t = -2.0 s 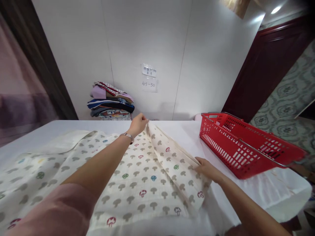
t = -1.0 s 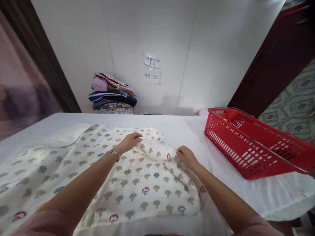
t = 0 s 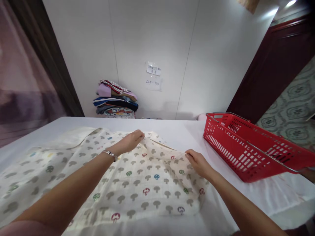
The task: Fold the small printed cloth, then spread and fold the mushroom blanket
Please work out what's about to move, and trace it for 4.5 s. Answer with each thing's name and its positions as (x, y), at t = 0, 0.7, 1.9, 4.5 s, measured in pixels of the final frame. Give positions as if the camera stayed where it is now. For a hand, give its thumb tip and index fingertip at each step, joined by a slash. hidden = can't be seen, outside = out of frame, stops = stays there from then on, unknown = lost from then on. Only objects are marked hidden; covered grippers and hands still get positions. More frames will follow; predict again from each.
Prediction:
cream mushroom-print blanket: (112, 176) (123, 174) (144, 150) (137, 170)
left hand: (144, 138)/(144, 140) (164, 131)/(165, 130) (190, 144)/(191, 141) (142, 205)/(147, 190)
right hand: (187, 155)/(186, 158) (204, 159)/(207, 166) (215, 163)/(215, 168) (213, 160)/(215, 158)

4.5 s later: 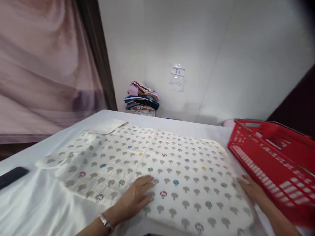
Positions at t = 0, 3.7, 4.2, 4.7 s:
cream mushroom-print blanket: (150, 164) hidden (150, 157) (146, 161)

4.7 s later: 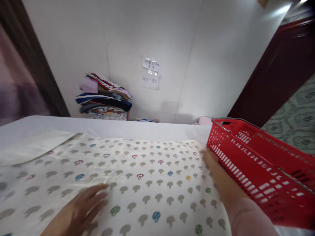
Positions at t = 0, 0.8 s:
left hand: (104, 206)/(109, 195) (129, 141)/(128, 140)
right hand: (204, 151)/(206, 152) (198, 143)/(199, 146)

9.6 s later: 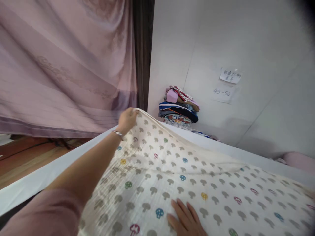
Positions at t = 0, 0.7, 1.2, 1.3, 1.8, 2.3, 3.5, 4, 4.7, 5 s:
cream mushroom-print blanket: (190, 189) outside outside outside hidden hidden outside outside (190, 189) (188, 184)
left hand: (138, 112)/(137, 116) outside outside outside outside outside outside/(99, 219) (92, 229)/(98, 214) (133, 114)/(130, 116) (138, 115)/(138, 116)
right hand: (172, 233)/(166, 217) outside/(173, 227) outside outside outside outside (219, 199)/(212, 191) (215, 180)/(210, 177) (194, 140)/(190, 140) (188, 139)/(185, 138)

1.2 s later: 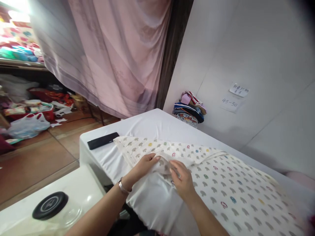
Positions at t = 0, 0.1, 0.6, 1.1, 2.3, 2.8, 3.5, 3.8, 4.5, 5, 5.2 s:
cream mushroom-print blanket: (204, 176) (204, 178) (203, 178) (203, 177) (200, 172) (196, 166) (185, 153) (185, 154) (185, 157) (190, 161) (190, 160)
left hand: (160, 157)/(159, 164) (161, 160)/(158, 167) (163, 164)/(162, 172) (163, 172)/(160, 173) (157, 131)/(154, 131) (156, 128)/(155, 128) (160, 105)/(157, 106) (161, 107)/(160, 108) (163, 126)/(162, 122) (161, 123)/(160, 120) (161, 122)/(158, 119)
right hand: (172, 171)/(168, 163) (169, 169)/(167, 161) (168, 169)/(164, 169) (168, 168)/(164, 167) (200, 157)/(198, 154) (201, 149)/(198, 147) (194, 130)/(191, 129) (191, 130)/(189, 130) (183, 135)/(183, 134) (203, 147)/(206, 145) (205, 144)/(206, 142)

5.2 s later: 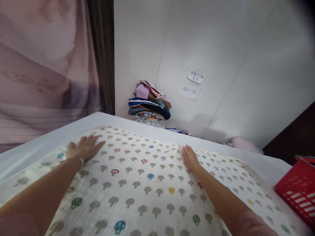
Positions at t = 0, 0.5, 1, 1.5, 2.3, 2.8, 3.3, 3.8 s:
right hand: (182, 151)/(181, 147) (173, 145)/(172, 146) (169, 143)/(168, 143) (162, 142)/(163, 142) (186, 150)/(187, 146) (196, 149)/(195, 150) (197, 148)/(195, 147) (180, 147)/(179, 147)

